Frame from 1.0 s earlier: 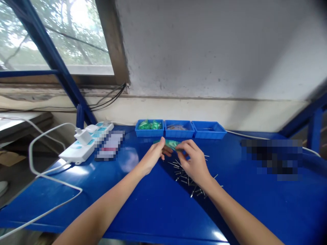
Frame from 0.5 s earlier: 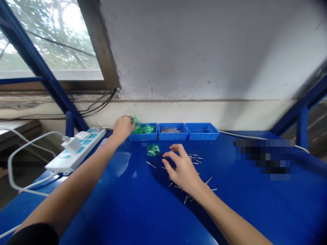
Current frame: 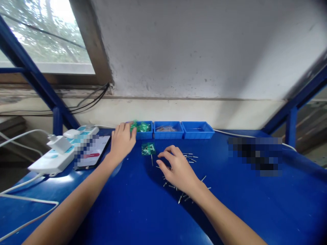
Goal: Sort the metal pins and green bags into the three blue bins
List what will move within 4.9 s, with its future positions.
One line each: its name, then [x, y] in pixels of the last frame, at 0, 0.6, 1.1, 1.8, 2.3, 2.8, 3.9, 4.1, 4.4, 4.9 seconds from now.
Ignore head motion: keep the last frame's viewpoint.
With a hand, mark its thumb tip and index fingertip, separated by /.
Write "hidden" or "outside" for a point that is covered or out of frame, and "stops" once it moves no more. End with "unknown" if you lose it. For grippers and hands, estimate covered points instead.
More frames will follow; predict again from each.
small green plastic bag: [148, 149] [152, 150] [156, 150] hidden hidden hidden hidden hidden hidden hidden
metal pin: [152, 161] [152, 161] [152, 161] [152, 161] [152, 158] [155, 160] [197, 129] hidden hidden hidden
metal pin: hidden hidden hidden hidden hidden hidden [162, 163] [161, 159] [159, 158] [160, 156]
left hand: [137, 129]/[134, 124] [149, 152]/[150, 154] [151, 143]/[156, 147] [151, 124]/[149, 120] [151, 158]/[153, 157] [158, 154]/[155, 147] [158, 162]/[159, 165] [156, 158]/[159, 159] [159, 158]/[159, 155] [159, 156]/[157, 157]
right hand: [161, 161]/[158, 157] [161, 152]/[157, 155] [165, 158]/[157, 156] [166, 155]/[162, 152] [166, 154]/[164, 154] [161, 160]/[159, 161] [173, 152]/[172, 149] [164, 160]/[162, 160] [163, 159]/[162, 162] [162, 158]/[160, 157]

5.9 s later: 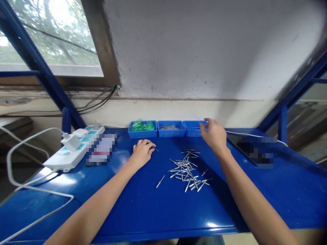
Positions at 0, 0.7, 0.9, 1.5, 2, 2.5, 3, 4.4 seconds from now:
pile of metal pins: [188, 172] [188, 172] [188, 172] [188, 172] [188, 172] [188, 172] [187, 156] [171, 171]
metal pin: [156, 150] [165, 153] [166, 151] [230, 115] hidden hidden hidden hidden
metal pin: [160, 182] [160, 182] [160, 182] [164, 176] [163, 160] [204, 114] hidden hidden
left hand: [153, 149]/[156, 147] [163, 149]/[165, 153] [162, 151]/[163, 154] [161, 177]/[159, 178] [160, 154]/[161, 156] [208, 214]/[202, 166] [190, 170]/[185, 146] [170, 184]/[167, 152]
right hand: [202, 127]/[203, 124] [168, 152]/[169, 153] [170, 149]/[172, 152] [233, 118]/[229, 120] [164, 162]/[164, 162] [204, 124]/[205, 120] [196, 183]/[189, 147] [167, 179]/[165, 160]

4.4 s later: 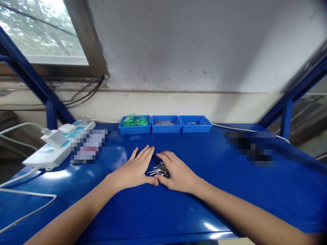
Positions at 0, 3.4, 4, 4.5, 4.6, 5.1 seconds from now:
metal pin: hidden hidden hidden [146, 159] [147, 157] [156, 146]
left hand: [160, 183]/[158, 149] [148, 150]/[150, 151] [147, 164]/[150, 160] [141, 155]/[140, 161] [142, 152]/[141, 160] [147, 156]/[149, 160]

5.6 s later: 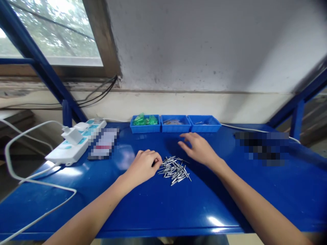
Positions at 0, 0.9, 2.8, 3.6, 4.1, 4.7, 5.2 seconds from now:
metal pin: hidden hidden [176, 139] [198, 118] hidden hidden hidden
metal pin: hidden hidden hidden hidden hidden [170, 151] [191, 128]
left hand: [160, 161]/[161, 165] [161, 154]/[163, 156] [184, 152]/[186, 139] [169, 160]/[168, 156] [164, 154]/[165, 158] [164, 149]/[165, 153] [165, 152]/[170, 152]
right hand: [182, 142]/[181, 137] [182, 148]/[179, 147] [183, 142]/[181, 145] [202, 123]/[200, 123] unknown

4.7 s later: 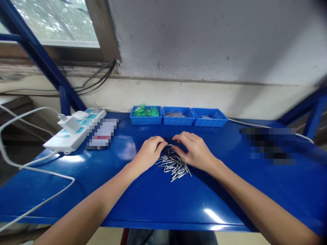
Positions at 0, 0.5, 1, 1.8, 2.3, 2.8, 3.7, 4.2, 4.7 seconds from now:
metal pin: [170, 144] [195, 121] hidden hidden hidden hidden hidden hidden hidden
right hand: [173, 145]/[171, 141] [196, 124]/[194, 124] [172, 147]/[171, 145] unknown

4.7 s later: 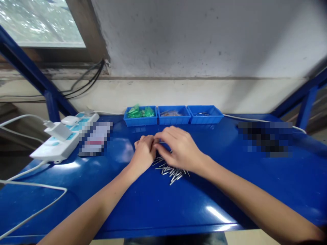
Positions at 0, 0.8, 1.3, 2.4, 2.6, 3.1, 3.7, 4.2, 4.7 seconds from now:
metal pin: hidden [159, 155] [163, 144] hidden hidden hidden hidden hidden hidden
metal pin: hidden hidden hidden [165, 147] [175, 128] hidden hidden hidden hidden
metal pin: hidden hidden hidden hidden hidden [162, 146] [209, 102] hidden hidden
metal pin: hidden hidden hidden hidden hidden hidden hidden [162, 146] [204, 102]
left hand: [157, 140]/[158, 146] [155, 153]/[155, 156] [160, 143]/[162, 148] [161, 146]/[163, 151] [162, 152]/[160, 150] [155, 145]/[157, 150] [164, 157]/[161, 158] [156, 145]/[159, 149] [162, 154]/[164, 153]
right hand: [159, 155]/[154, 151] [195, 120]/[197, 113] [166, 146]/[164, 144] [168, 148]/[168, 148] [185, 125]/[184, 126] [171, 144]/[169, 141] [210, 112]/[211, 109] [167, 150]/[165, 148] [208, 112]/[207, 111]

